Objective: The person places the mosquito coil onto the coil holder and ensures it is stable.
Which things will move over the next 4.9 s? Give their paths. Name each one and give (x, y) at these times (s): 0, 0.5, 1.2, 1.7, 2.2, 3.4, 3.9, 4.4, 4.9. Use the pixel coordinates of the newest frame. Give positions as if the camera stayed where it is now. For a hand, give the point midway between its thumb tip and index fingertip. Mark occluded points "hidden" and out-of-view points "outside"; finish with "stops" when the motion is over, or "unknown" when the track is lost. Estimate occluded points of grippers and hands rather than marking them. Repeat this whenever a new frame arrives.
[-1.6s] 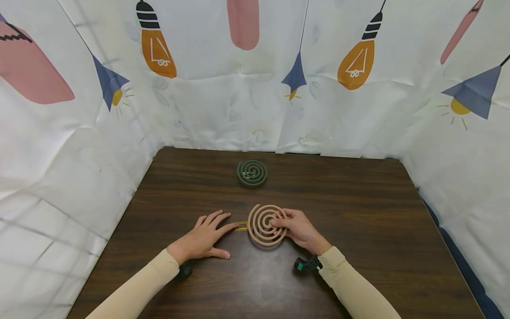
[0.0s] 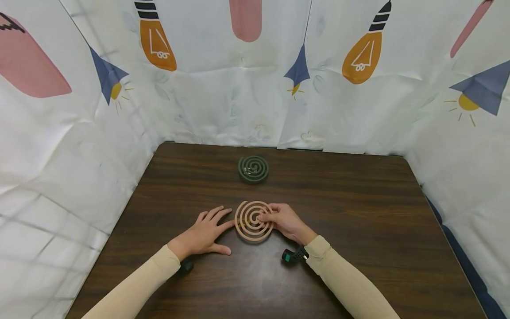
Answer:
right hand: (250, 216) (245, 218) stops

